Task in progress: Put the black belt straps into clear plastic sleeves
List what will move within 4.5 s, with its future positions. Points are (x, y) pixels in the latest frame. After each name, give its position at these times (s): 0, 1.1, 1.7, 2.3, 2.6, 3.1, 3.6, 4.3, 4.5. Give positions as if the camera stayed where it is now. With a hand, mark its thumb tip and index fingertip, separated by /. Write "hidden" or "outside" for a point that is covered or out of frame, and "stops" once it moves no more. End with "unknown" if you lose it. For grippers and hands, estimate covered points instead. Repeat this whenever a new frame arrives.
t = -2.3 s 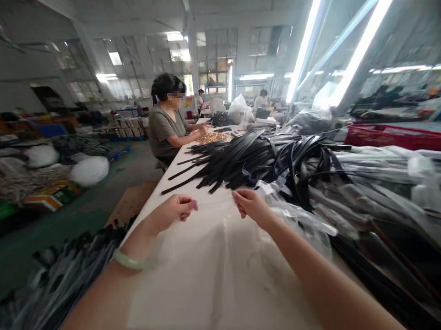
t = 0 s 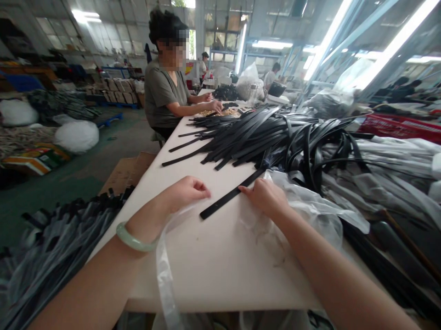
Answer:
clear plastic sleeve: (164, 270) (171, 254) (172, 257) (173, 268) (175, 270) (173, 269) (167, 270) (167, 275) (176, 280)
black belt strap: (256, 175) (269, 159) (268, 160) (268, 159) (267, 160) (264, 164) (239, 195) (214, 223) (203, 236)
left hand: (216, 195)/(211, 198) (217, 185)/(211, 188) (222, 188)/(217, 192) (224, 203)/(222, 185) (229, 204)/(229, 187) (235, 206)/(226, 181) (239, 212)/(226, 182) (242, 213)/(227, 178) (240, 207)/(228, 174)
right hand: (239, 186)/(252, 194) (259, 160)/(259, 163) (250, 164)/(251, 166) (248, 171)/(252, 176) (241, 179)/(243, 183) (248, 165)/(238, 175) (249, 166)/(238, 172) (257, 160)/(245, 168) (243, 169)/(233, 177)

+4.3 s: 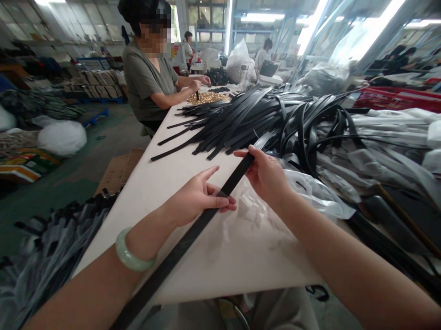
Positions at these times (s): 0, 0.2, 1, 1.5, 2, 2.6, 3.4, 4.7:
clear plastic sleeve: (160, 275) (169, 279) (161, 286) (166, 285) (167, 292) outside outside hidden
black belt strap: (207, 216) (196, 230) (183, 252) (179, 263) (175, 273) (160, 321) outside hidden
left hand: (234, 203)/(219, 168) (231, 197)/(219, 164) (231, 204)/(221, 171) (231, 209)/(223, 173) (226, 212)/(228, 174) (224, 211)/(211, 188) (213, 243)/(212, 254) (74, 211)/(73, 193)
right hand: (247, 146)/(236, 155) (232, 157)/(224, 167) (239, 154)/(235, 159) (235, 159)/(243, 164) (210, 201)/(209, 197) (216, 198)/(218, 199) (215, 197)/(197, 202) (247, 199)/(233, 190)

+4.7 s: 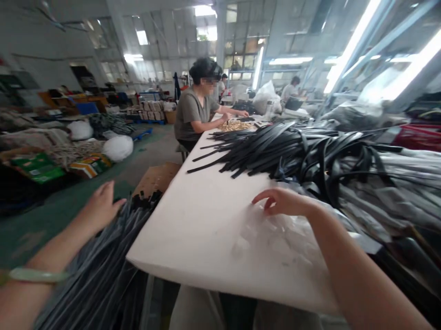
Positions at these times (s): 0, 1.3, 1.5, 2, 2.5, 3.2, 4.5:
clear plastic sleeve: hidden (205, 246) (241, 244) (226, 246) (226, 253) (203, 235) (199, 246)
black belt strap: hidden (285, 167) (285, 167) (278, 167) (280, 162) (266, 170) (271, 166)
left hand: (145, 195)/(145, 184) (227, 222)/(213, 227) (264, 214)/(251, 220) (248, 206)/(236, 207) (249, 206)/(238, 207) (222, 179)/(213, 181) (224, 212)/(222, 214)
right hand: (265, 213)/(253, 204) (274, 177)/(276, 170) (274, 173)/(275, 170) (274, 173)/(272, 171) (277, 170)/(275, 167) (240, 209)/(251, 229) (244, 188)/(245, 191)

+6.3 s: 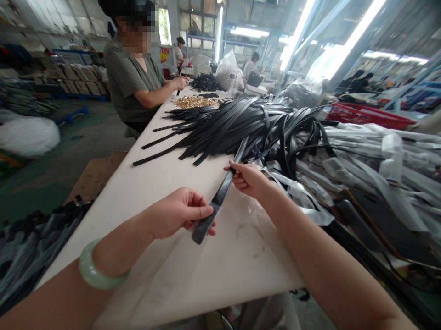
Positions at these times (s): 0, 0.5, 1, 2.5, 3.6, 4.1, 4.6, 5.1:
clear plastic sleeve: (162, 284) (150, 300) (142, 294) (156, 301) hidden hidden hidden hidden
black belt strap: (240, 154) (216, 170) (207, 202) (164, 279) hidden hidden hidden hidden
clear plastic sleeve: hidden hidden hidden hidden hidden hidden (215, 179) (145, 207)
left hand: (221, 211)/(209, 217) (212, 198)/(207, 206) (213, 198)/(209, 204) (205, 188)/(203, 196) unknown
right hand: (227, 159)/(231, 169) (202, 183)/(205, 191) (203, 180)/(197, 185) (205, 186)/(220, 199) unknown

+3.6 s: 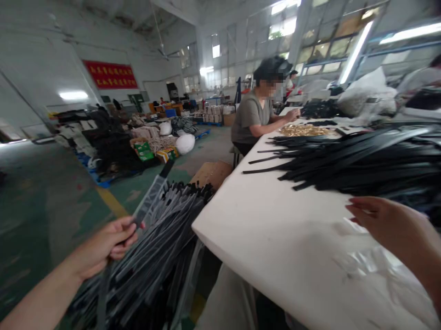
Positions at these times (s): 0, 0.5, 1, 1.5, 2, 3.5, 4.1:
clear plastic sleeve: hidden hidden (320, 204) (258, 195) (301, 252) (263, 240) (256, 235)
left hand: (142, 229)/(143, 231) (272, 194)/(276, 180) (312, 206)/(302, 204) (249, 194)/(239, 193) (322, 214)/(308, 208) (283, 189)/(276, 191) (278, 179)/(276, 179)

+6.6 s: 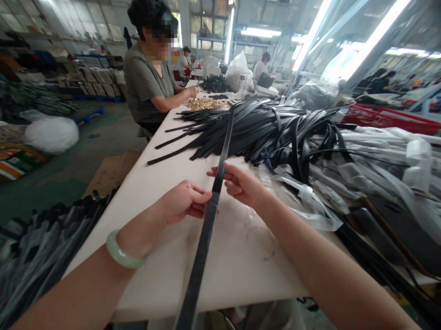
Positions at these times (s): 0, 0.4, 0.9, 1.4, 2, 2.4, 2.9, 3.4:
clear plastic sleeve: (198, 270) (181, 268) (170, 275) (173, 278) (165, 287) outside hidden hidden
black belt strap: (220, 170) (207, 202) (195, 224) (184, 258) (175, 266) (169, 302) hidden hidden
right hand: (222, 167)/(217, 173) (213, 183)/(222, 191) (213, 176)/(210, 181) (222, 167)/(217, 170) (232, 159)/(223, 163) (210, 183)/(218, 198) (205, 197)/(204, 202) (242, 170)/(236, 162)

